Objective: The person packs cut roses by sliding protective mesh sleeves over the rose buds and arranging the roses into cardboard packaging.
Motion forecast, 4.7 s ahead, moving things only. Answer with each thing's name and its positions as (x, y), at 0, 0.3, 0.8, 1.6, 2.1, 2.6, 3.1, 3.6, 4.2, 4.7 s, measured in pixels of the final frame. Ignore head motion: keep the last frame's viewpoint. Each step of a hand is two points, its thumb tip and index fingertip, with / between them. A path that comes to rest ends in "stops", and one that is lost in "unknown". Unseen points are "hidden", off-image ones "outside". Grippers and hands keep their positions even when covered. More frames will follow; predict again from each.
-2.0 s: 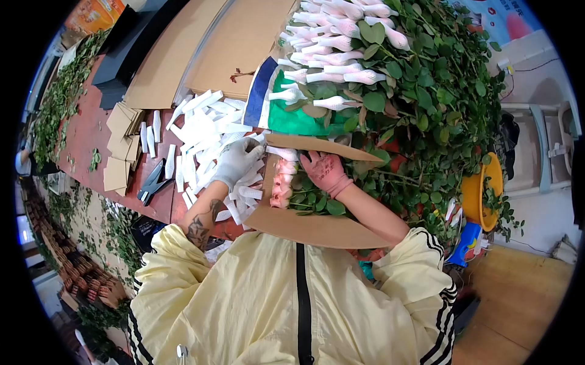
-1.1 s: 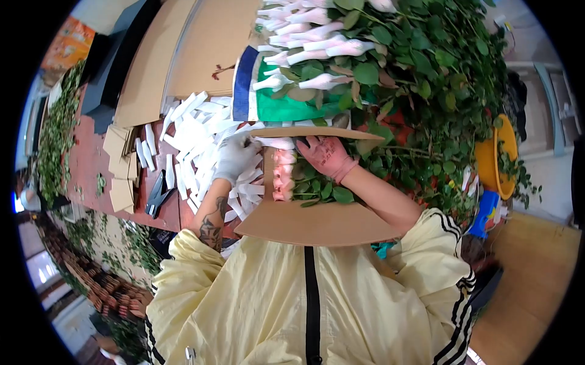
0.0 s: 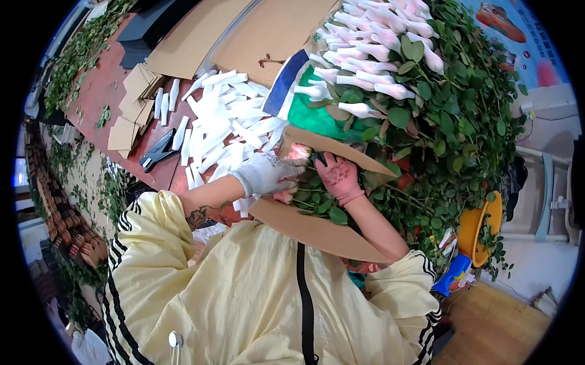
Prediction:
large corrugated cardboard sheet: (270, 36) (270, 36) (270, 36) (270, 36) (270, 36) (270, 36) (270, 36) (272, 7) (270, 6) outside
bunch of bare pink roses: (306, 181) (305, 179) (303, 180) (305, 175) (301, 173) (301, 172) (296, 175) (300, 178) (301, 179) (303, 190)
left hand: (293, 185)/(301, 167) (285, 163)/(304, 163) (285, 167)/(301, 166) (292, 183)/(300, 169) (288, 181)/(299, 168) (280, 179)/(291, 168) (229, 64)/(241, 46) (243, 63)/(252, 53) (252, 53)/(254, 49) (332, 35)/(359, 26)
right hand: (317, 167)/(317, 156) (318, 181)/(321, 173) (308, 189)/(316, 182) (300, 207)/(308, 198) (311, 191)/(315, 180) (317, 177)/(318, 158) (318, 185)/(310, 169) (324, 191)/(318, 176) (324, 190)/(317, 174) (508, 59)/(412, 21)

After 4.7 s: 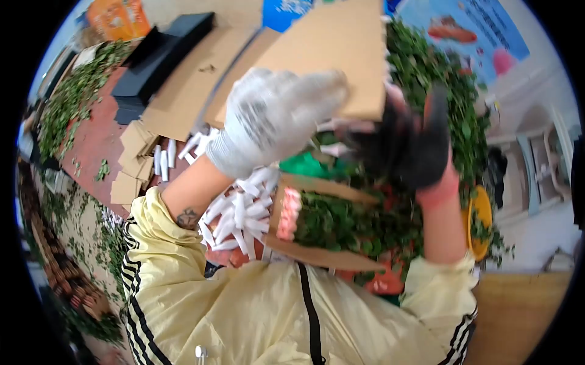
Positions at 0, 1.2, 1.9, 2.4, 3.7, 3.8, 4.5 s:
large corrugated cardboard sheet: (324, 55) (326, 183) (329, 178) (334, 182) (344, 193) (343, 195) (336, 193)
small cardboard insert: (124, 188) (124, 188) (124, 188) (124, 188) (266, 217) (289, 226) (293, 213)
left hand: (313, 106)/(330, 98) (281, 213)/(271, 210) (301, 148)/(286, 137) (144, 199)/(126, 184) (227, 205)/(235, 172) (282, 228)/(302, 195) (268, 221)/(272, 204)
right hand: (440, 87)/(365, 84) (312, 241)/(299, 224) (303, 241)/(291, 233) (308, 244)/(298, 234) (301, 242)/(292, 225) (303, 243)/(293, 224) (304, 223)/(299, 204)

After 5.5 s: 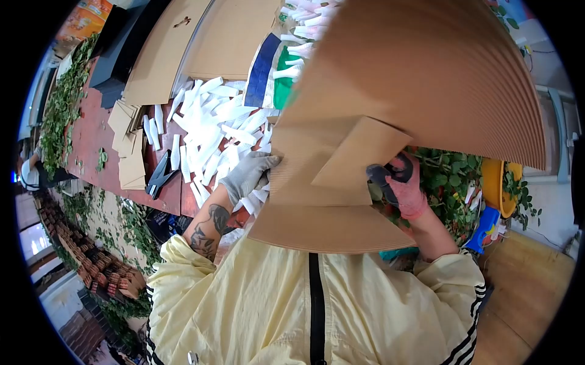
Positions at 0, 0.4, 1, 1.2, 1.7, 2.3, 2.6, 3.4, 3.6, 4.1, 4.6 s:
large corrugated cardboard sheet: (334, 123) (330, 119) (331, 131) (329, 129) (324, 129) (332, 138) (332, 143) (326, 142) (322, 143) (318, 160) (313, 162)
small cardboard insert: (361, 155) (311, 166) (304, 165) (305, 164) (299, 162) (306, 171) (310, 161) (306, 159) (304, 156) (303, 171) (294, 173)
left hand: (279, 156)/(284, 163) (279, 165)/(278, 169) (277, 174)/(267, 168) (290, 189)/(300, 169) (291, 189)/(301, 171) (288, 186)/(294, 171) (287, 186)/(294, 172) (294, 190)/(293, 176) (297, 191)/(294, 175) (303, 187)/(299, 171) (403, 113)/(414, 83)
right hand: (381, 177)/(381, 145) (324, 163)/(322, 165) (314, 159)/(328, 167) (320, 164)/(333, 162) (346, 361)/(316, 362) (313, 151)/(315, 122) (301, 100)/(303, 122) (324, 227)/(330, 211) (332, 236)/(325, 200) outside unknown

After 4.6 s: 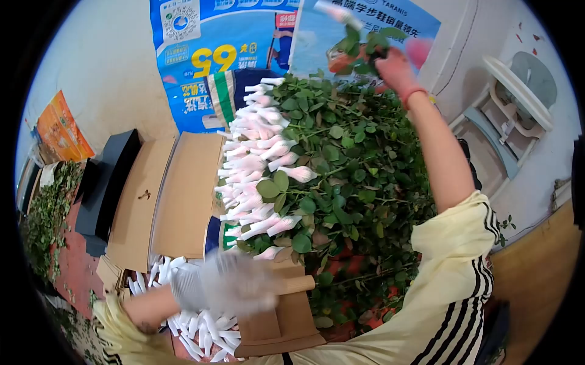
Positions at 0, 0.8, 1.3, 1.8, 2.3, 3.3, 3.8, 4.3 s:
bunch of mesh-sleeved roses: (367, 41) (297, 89) (354, 53) (323, 94) (407, 50) (483, 197) (470, 215) (445, 116)
left hand: (272, 305)/(281, 279) (292, 156)/(282, 140) (280, 110)/(275, 105) (292, 80)/(303, 83) (276, 128)/(272, 117) (390, 86)/(377, 85) (403, 94)/(405, 96) (425, 112)/(420, 97)
right hand: (377, 55)/(380, 52) (304, 91)/(305, 85) (363, 65)/(359, 56) (336, 103)/(330, 87) (412, 60)/(411, 50) (492, 207)/(488, 191) (478, 209)/(476, 193) (452, 140)/(464, 118)

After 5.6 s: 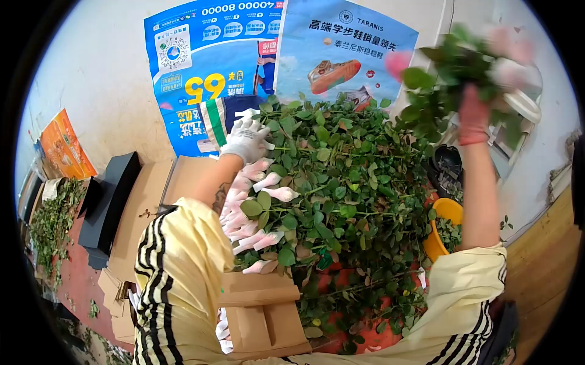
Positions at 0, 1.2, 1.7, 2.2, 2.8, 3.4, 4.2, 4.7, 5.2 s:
bunch of mesh-sleeved roses: (466, 73) (353, 96) (326, 121) (509, 100) (560, 133) (457, 188) (261, 350) (283, 328) (301, 329)
left hand: (263, 148)/(266, 128) (276, 143)/(271, 141) (264, 98)/(286, 103) (296, 190)/(299, 168) (319, 202)/(321, 166) unknown
right hand: (450, 80)/(452, 76) (354, 120)/(355, 101) (328, 129)/(327, 107) (524, 93)/(527, 85) unknown

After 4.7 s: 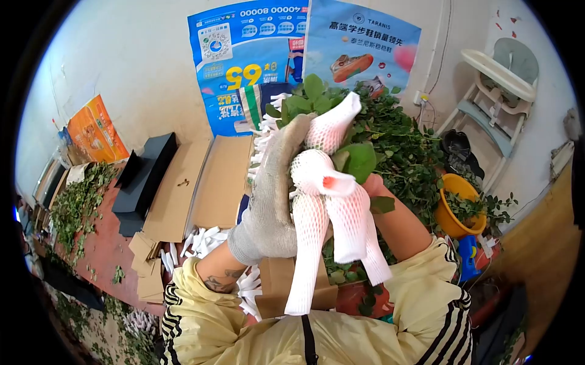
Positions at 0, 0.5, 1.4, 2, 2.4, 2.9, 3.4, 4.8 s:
bunch of mesh-sleeved roses: (331, 164) (342, 148) (355, 129) (309, 132) (311, 131) (311, 135) (488, 46) (503, 97)
left hand: (343, 206)/(300, 125) (371, 199)/(331, 98) (378, 174)/(333, 80) (306, 164)/(274, 110) (299, 158)/(290, 123) (298, 159)/(282, 121) (255, 280)/(273, 226) (321, 136)/(315, 130)
right hand: (313, 166)/(299, 141) (347, 158)/(327, 137) (363, 128)/(336, 127) (312, 120)/(293, 114) (313, 118)/(294, 111) (314, 124)/(297, 114) (488, 57)/(485, 42) (537, 101)/(530, 85)

